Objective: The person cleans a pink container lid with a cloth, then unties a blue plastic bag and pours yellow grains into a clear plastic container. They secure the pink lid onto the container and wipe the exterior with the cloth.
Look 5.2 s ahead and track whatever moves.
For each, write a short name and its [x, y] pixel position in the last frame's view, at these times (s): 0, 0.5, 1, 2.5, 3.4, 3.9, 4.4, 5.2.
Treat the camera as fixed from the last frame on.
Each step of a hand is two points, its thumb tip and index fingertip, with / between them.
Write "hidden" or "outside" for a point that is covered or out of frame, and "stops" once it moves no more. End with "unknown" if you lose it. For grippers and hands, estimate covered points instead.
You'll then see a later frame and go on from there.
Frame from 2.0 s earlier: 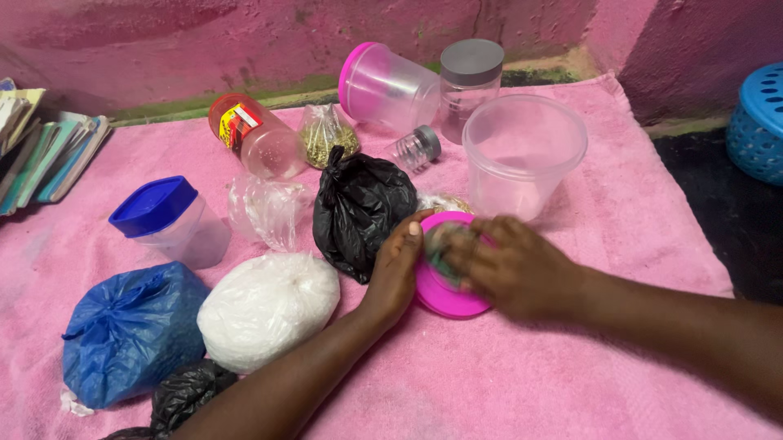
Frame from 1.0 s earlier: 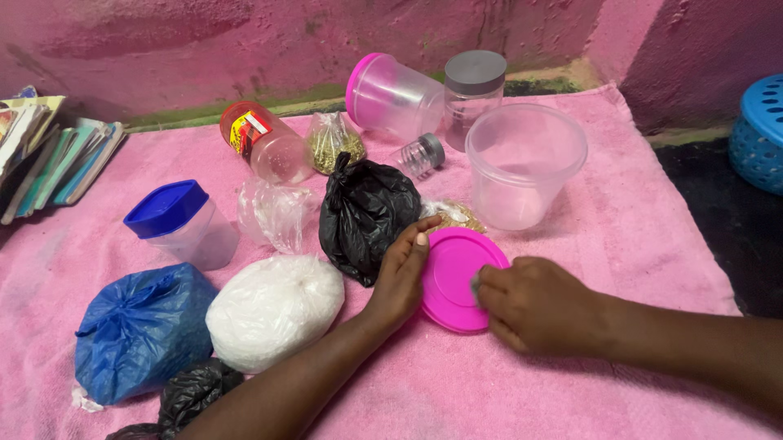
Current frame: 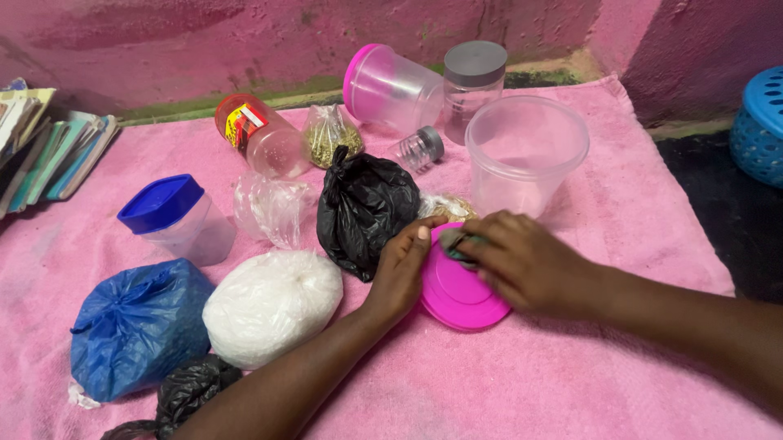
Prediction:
round pink lid: [465, 277] [466, 277] [465, 280] [464, 275] [493, 317] [487, 320] [505, 314] [510, 306]
green cloth: [456, 246] [471, 316] [449, 300] [489, 243] [501, 258] [503, 302] [473, 271] [483, 262]
left hand: [424, 229]/[449, 224] [431, 232]/[449, 223] [429, 231]/[452, 223] [480, 297]/[473, 233] [479, 375]/[462, 249] [456, 378]/[462, 253] [468, 352]/[467, 259] [477, 352]/[466, 250]
right hand: [477, 274]/[459, 244] [495, 342]/[478, 335] [477, 320]/[440, 304] [491, 246]/[479, 223] [508, 245]/[499, 232] [505, 290]/[476, 266] [491, 284]/[482, 266] [505, 280]/[498, 260]

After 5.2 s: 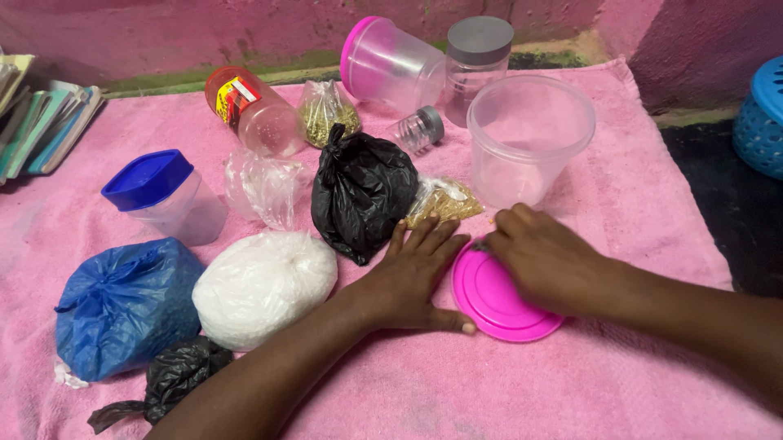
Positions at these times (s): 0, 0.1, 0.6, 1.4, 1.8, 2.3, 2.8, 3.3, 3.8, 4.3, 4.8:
round pink lid: [507, 291] [498, 298] [500, 298] [497, 304] [498, 302] [495, 304] [493, 295] [494, 297] [490, 291] [485, 288] [484, 288]
green cloth: [480, 246] [456, 270] [483, 256] [480, 262] [502, 271] [492, 266] [494, 274] [495, 284] [510, 324] [493, 323] [481, 313]
left hand: [472, 337]/[463, 234] [469, 348]/[464, 226] [472, 350]/[463, 209] [478, 357]/[464, 204] [482, 364]/[464, 204] [478, 360]/[467, 209] [480, 354]/[466, 209] [479, 347]/[463, 205] [476, 350]/[466, 209] stops
right hand: [502, 265]/[495, 244] [487, 293]/[459, 260] [503, 260]/[476, 242] [499, 267]/[470, 247] [501, 267]/[488, 254] [504, 267]/[473, 246] [544, 346]/[540, 342] [500, 267]/[469, 250] [537, 334]/[503, 321] [518, 331]/[493, 319] [503, 321]/[478, 311]

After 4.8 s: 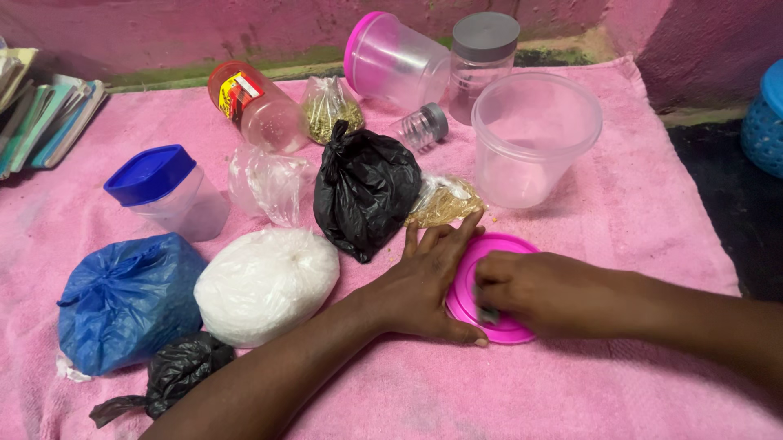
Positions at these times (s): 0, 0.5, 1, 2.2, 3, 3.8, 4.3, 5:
round pink lid: [489, 287] [493, 289] [496, 296] [494, 295] [502, 274] stops
green cloth: [487, 312] [480, 303] [484, 285] [464, 301] [605, 290] [610, 280] [614, 273] [614, 273]
blue plastic bag of grains: [131, 302] [131, 302] [131, 302] [131, 302] [131, 302] [161, 278] [145, 290] [424, 266]
left hand: [482, 347]/[471, 211] [482, 347]/[469, 210] [483, 345]/[469, 208] [483, 346]/[468, 210] [485, 334]/[471, 208] [145, 284]/[115, 275] [66, 251]/[66, 260] [377, 174]/[381, 157]
right hand: [509, 320]/[483, 310] [496, 311]/[471, 295] [488, 284]/[473, 268] [492, 312]/[459, 289] [593, 269]/[570, 244] [563, 281]/[523, 244] [568, 288]/[524, 244] [529, 230]/[503, 184]

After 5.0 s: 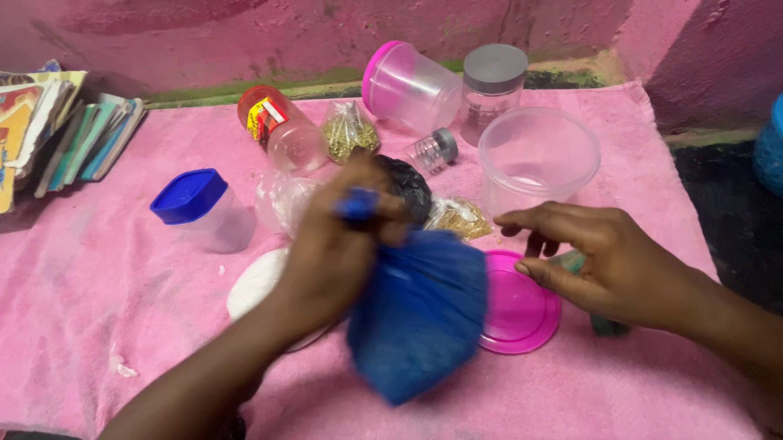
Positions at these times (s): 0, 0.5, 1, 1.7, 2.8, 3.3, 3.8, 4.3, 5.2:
blue plastic bag of grains: [416, 312] [513, 313] [513, 309] [509, 310] [501, 313] stops
left hand: [378, 219]/[380, 207] [465, 237]/[448, 225] [494, 294]/[492, 271] [489, 293]/[486, 280] [499, 297]/[492, 281] stops
right hand: [523, 271]/[500, 225] [529, 268]/[516, 253] [532, 249]/[525, 238] [575, 333]/[537, 306] [516, 299]/[521, 278] [537, 311]/[520, 288] [523, 305]/[523, 281] [530, 300]/[527, 284] [521, 306]/[517, 281]

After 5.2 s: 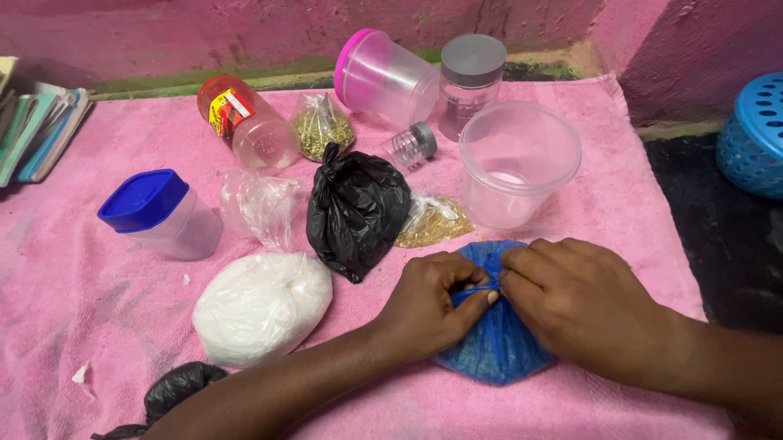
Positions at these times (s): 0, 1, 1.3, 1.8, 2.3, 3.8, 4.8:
left hand: [490, 300]/[481, 285] [496, 318]/[483, 303] [496, 320]/[483, 300] [493, 300]/[478, 292] [497, 300]/[481, 290] [492, 306]/[477, 297] [498, 311]/[481, 294]
right hand: [513, 309]/[508, 283] [521, 320]/[518, 312] [510, 319]/[513, 306] [512, 303]/[494, 275] [527, 269]/[533, 257] [516, 316]/[509, 275] [530, 315]/[520, 295]

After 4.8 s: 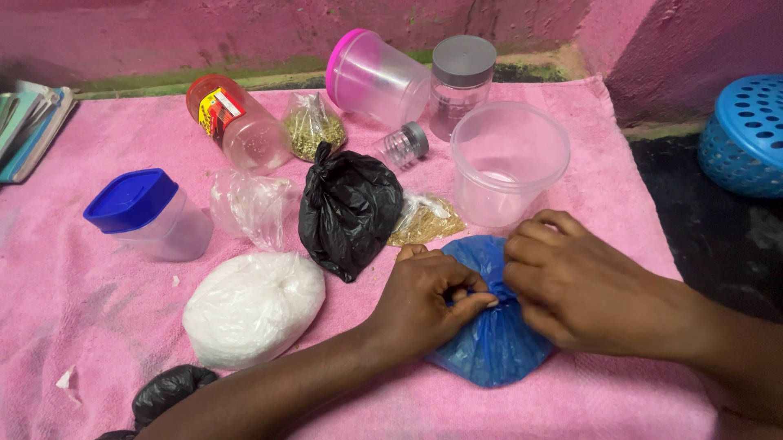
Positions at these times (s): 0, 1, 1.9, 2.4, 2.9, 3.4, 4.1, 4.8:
blue plastic bag of grains: [489, 318] [502, 312] [480, 275] [481, 286] [479, 300] [478, 120] [510, 84] [518, 121]
left hand: [495, 309]/[478, 292] [491, 294]/[472, 289] [400, 184]/[393, 193] [425, 236]/[433, 218] [460, 266]/[454, 229] [363, 181]/[450, 154] [483, 112]/[471, 61] [479, 128]/[482, 94]
right hand: [526, 312]/[517, 292] [543, 259]/[546, 246] [573, 269]/[561, 246] [519, 307]/[506, 199] [479, 282]/[468, 274] [522, 27]/[538, 23] [538, 120]/[536, 105] [566, 140]/[562, 116]

